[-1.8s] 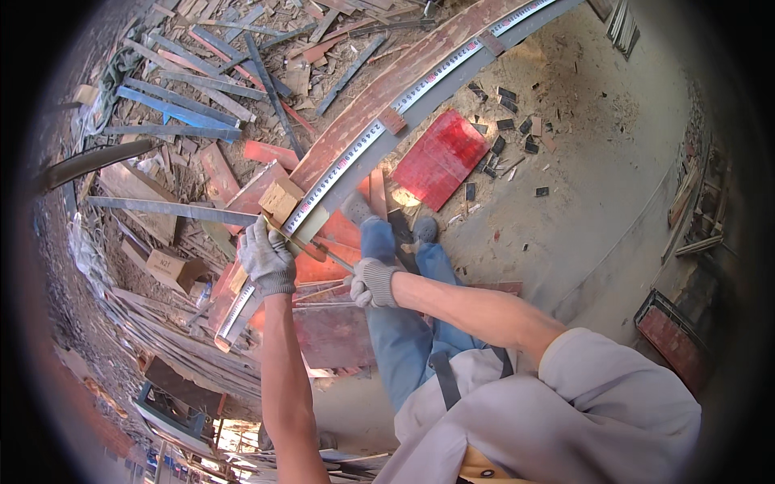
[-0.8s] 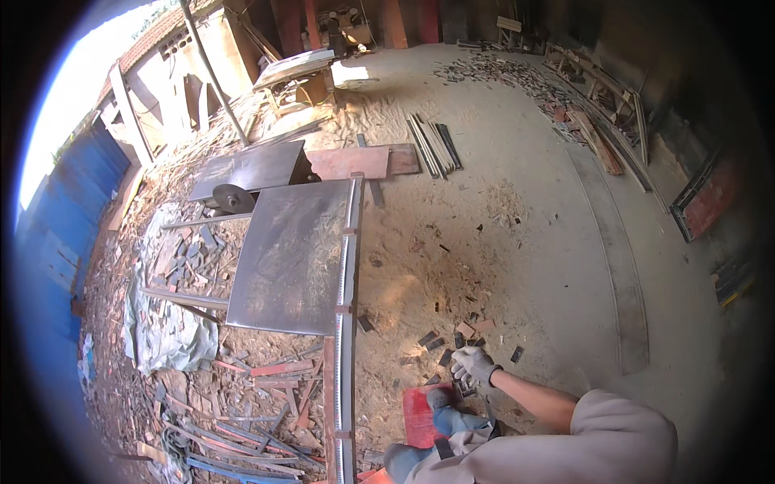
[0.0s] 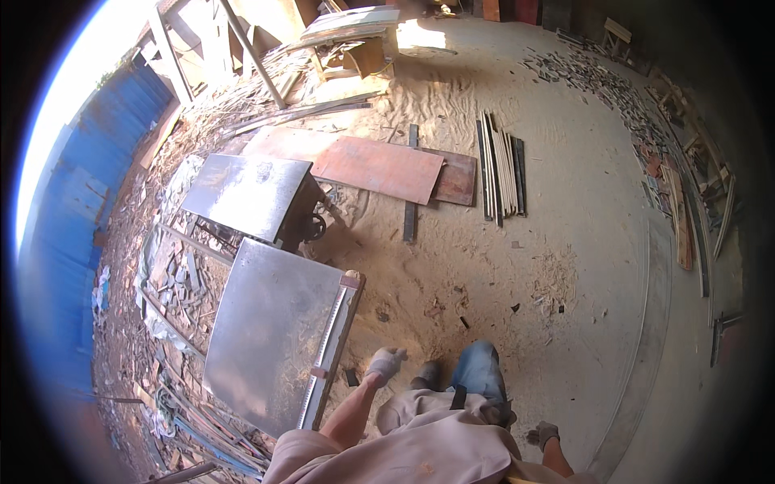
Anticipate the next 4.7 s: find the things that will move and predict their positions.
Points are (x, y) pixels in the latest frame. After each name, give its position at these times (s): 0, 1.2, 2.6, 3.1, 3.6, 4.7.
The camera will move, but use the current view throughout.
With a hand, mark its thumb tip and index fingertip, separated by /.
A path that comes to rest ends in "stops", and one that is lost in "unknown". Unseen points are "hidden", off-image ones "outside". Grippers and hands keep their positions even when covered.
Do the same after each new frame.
large red plywood sheet: (357, 163) (382, 153) (513, 137) (556, 312) (563, 277) (539, 286)
left hand: (404, 352)/(404, 360) (423, 187)/(422, 189) (590, 195)/(583, 201) (663, 371)/(665, 401) (622, 317)/(620, 337) (637, 274)/(635, 297)
right hand: (540, 420)/(535, 426) (423, 183)/(424, 188) (516, 130)/(508, 163) (574, 217)/(570, 226) (550, 197)/(554, 198) (462, 245)/(435, 255)

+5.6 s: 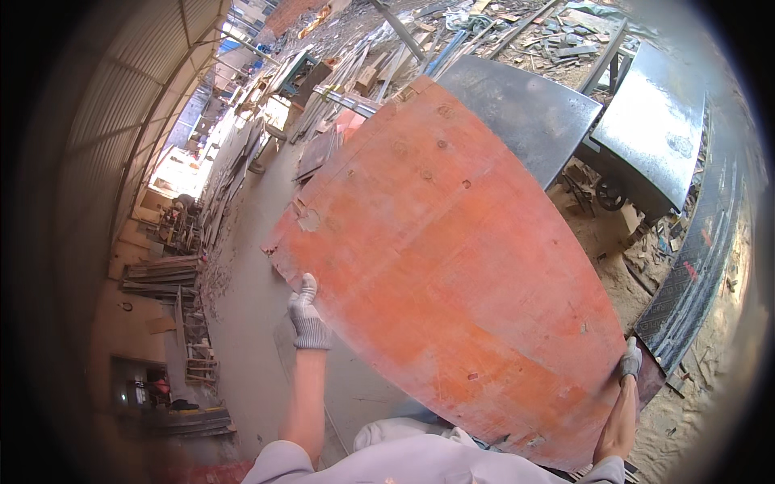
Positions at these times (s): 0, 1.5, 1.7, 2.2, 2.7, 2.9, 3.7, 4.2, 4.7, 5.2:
large red plywood sheet: (454, 266) (436, 64) (443, 64) (402, 50) (393, 53) (394, 54) (505, 77) (525, 121) (534, 114) (539, 93)
left hand: (304, 272)/(315, 274) (405, 107)/(426, 118) (415, 107)/(429, 124) (394, 77)/(392, 89) (425, 26)/(431, 25) (426, 28)/(429, 29) (481, 43)/(480, 43) (485, 59)/(488, 48) (484, 157)/(504, 136) (497, 132)/(512, 116)
right hand: (633, 334)/(624, 353) (529, 12)/(565, 26) (506, 13)/(535, 22) (443, 11)/(462, 13) (433, 28)/(450, 32) (433, 29)/(449, 34) (492, 98)/(502, 104) (521, 182)/(519, 191) (618, 234)/(631, 247) (629, 205)/(637, 215)

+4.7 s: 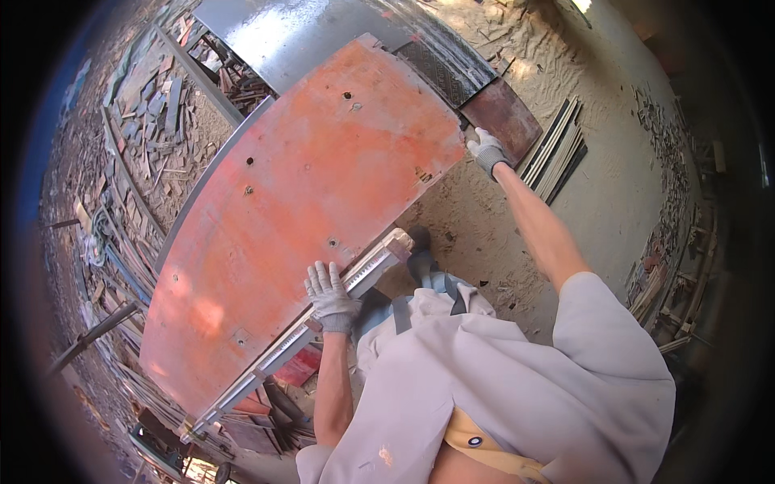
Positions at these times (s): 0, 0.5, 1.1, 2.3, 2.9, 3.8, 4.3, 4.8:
large red plywood sheet: (297, 212) (268, 195) (234, 224) (237, 194) (200, 158) (167, 141) (175, 174) (215, 293)
small red plywood panel: hidden hidden hidden hidden hidden (260, 21) (333, 45) (444, 165)
sliding saw table with ruler fence: (285, 345) (285, 345) (242, 330) (232, 306) (186, 253) (159, 207) (184, 245) (273, 349)
left hand: (360, 294)/(332, 264) (325, 273)/(299, 245) (308, 271)/(287, 243) (285, 238)/(263, 211) (226, 181)/(216, 162) (200, 135)/(188, 119) (237, 170)/(217, 146) (379, 216)/(383, 208)
right hand: (470, 141)/(479, 127) (435, 115)/(442, 108) (441, 94)/(453, 89) (403, 91)/(413, 84) (347, 48)/(360, 42) (316, 13)/(327, 14) (406, 64)/(410, 72) (521, 206)/(516, 209)

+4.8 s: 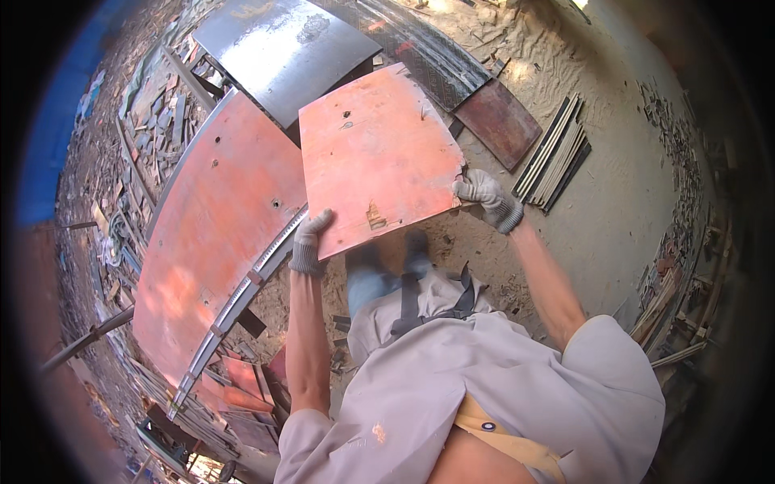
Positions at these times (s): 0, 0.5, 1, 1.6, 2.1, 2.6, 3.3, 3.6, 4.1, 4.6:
large red plywood sheet: (212, 236) (212, 236) (212, 236) (212, 236) (212, 236) (212, 236) (164, 264) (154, 252) (139, 215) (132, 176)
small red plywood panel: (375, 157) (335, 229) (275, 238) (283, 196) (278, 189) (273, 182) (252, 173) (231, 157) (201, 131) (181, 104)
sliding saw table with ruler fence: (236, 305) (236, 305) (236, 305) (236, 305) (236, 305) (236, 305) (204, 316) (185, 294) (161, 250) (146, 207)
left hand: (320, 206)/(333, 201) (323, 319)/(310, 293) (277, 294)/(273, 278) (283, 256)/(268, 257) (294, 264)/(283, 258) (288, 260)/(278, 252) (268, 245)/(260, 237) (247, 223)/(239, 216) (213, 182)/(209, 178) (186, 144)/(184, 141)
right hand: (454, 189)/(454, 195) (382, 180)/(409, 168) (352, 224)/(363, 220) (347, 198)/(342, 181) (349, 194)/(344, 171) (342, 188)/(339, 167) (290, 244)/(274, 227) (275, 219)/(257, 206) (241, 179)/(225, 170) (211, 141)/(201, 134)

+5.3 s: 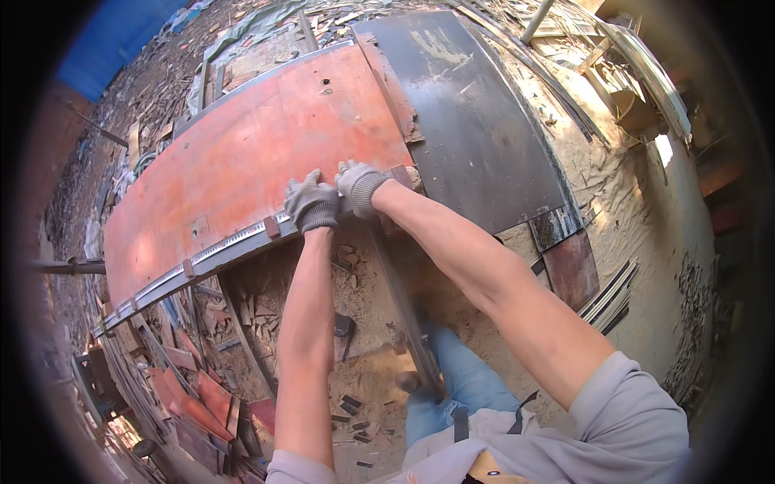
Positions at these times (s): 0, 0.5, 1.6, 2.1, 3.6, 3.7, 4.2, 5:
large red plywood sheet: (224, 169) (223, 154) (310, 337) stops
small red plywood panel: (345, 114) (344, 95) outside outside hidden hidden hidden hidden
narrow red plywood strip: (392, 91) (392, 91) (392, 91) (392, 91) (434, 61) (485, 83) (485, 210) (423, 230)
sliding saw table with ruler fence: (230, 248) (223, 230) (292, 442) stops
left hand: (321, 183)/(317, 175) (314, 161)/(309, 153) outside outside (438, 446)/(431, 447) (444, 400)/(418, 400) (417, 238)/(380, 191) (361, 280)/(334, 234)
right hand: (361, 207)/(345, 185) (350, 183)/(338, 158) outside (572, 348)/(568, 351) (474, 94)/(470, 99) (538, 126)/(525, 133) (574, 193)/(568, 181) (510, 199)/(498, 185)

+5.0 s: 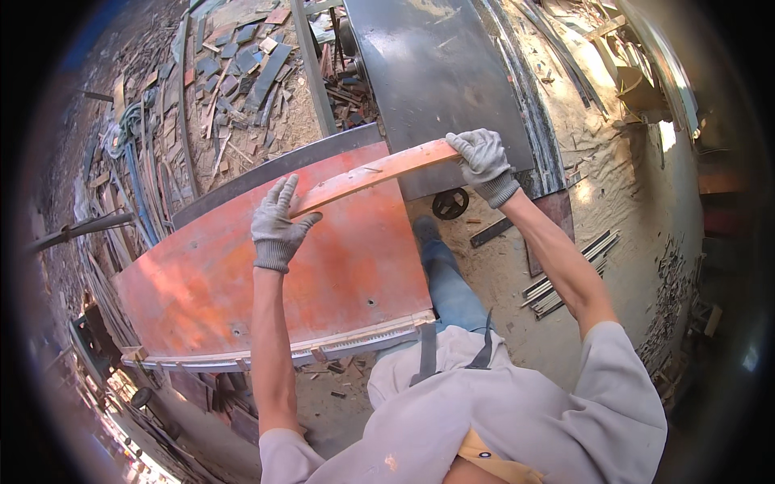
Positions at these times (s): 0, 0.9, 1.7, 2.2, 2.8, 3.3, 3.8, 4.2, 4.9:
narrow red plywood strip: (375, 172) (353, 95) (346, 92) (312, 78) (385, 84) (524, 157) (540, 157) (540, 157) (567, 140)
left hand: (316, 217)/(292, 177) (306, 138)/(289, 117) (309, 132)/(292, 114) (295, 110)/(271, 105) (368, 147)/(341, 141) (456, 215)/(430, 199) (477, 202)/(457, 183) (495, 195)/(474, 175) (491, 197)/(469, 177)
right hand: (462, 150)/(450, 135) (407, 107)/(403, 89) (404, 92)/(408, 84) (409, 58)/(421, 51) (412, 146)/(407, 125) (491, 201)/(511, 196) (504, 200)/(523, 195) (501, 193)/(522, 190) (526, 184)/(537, 177)

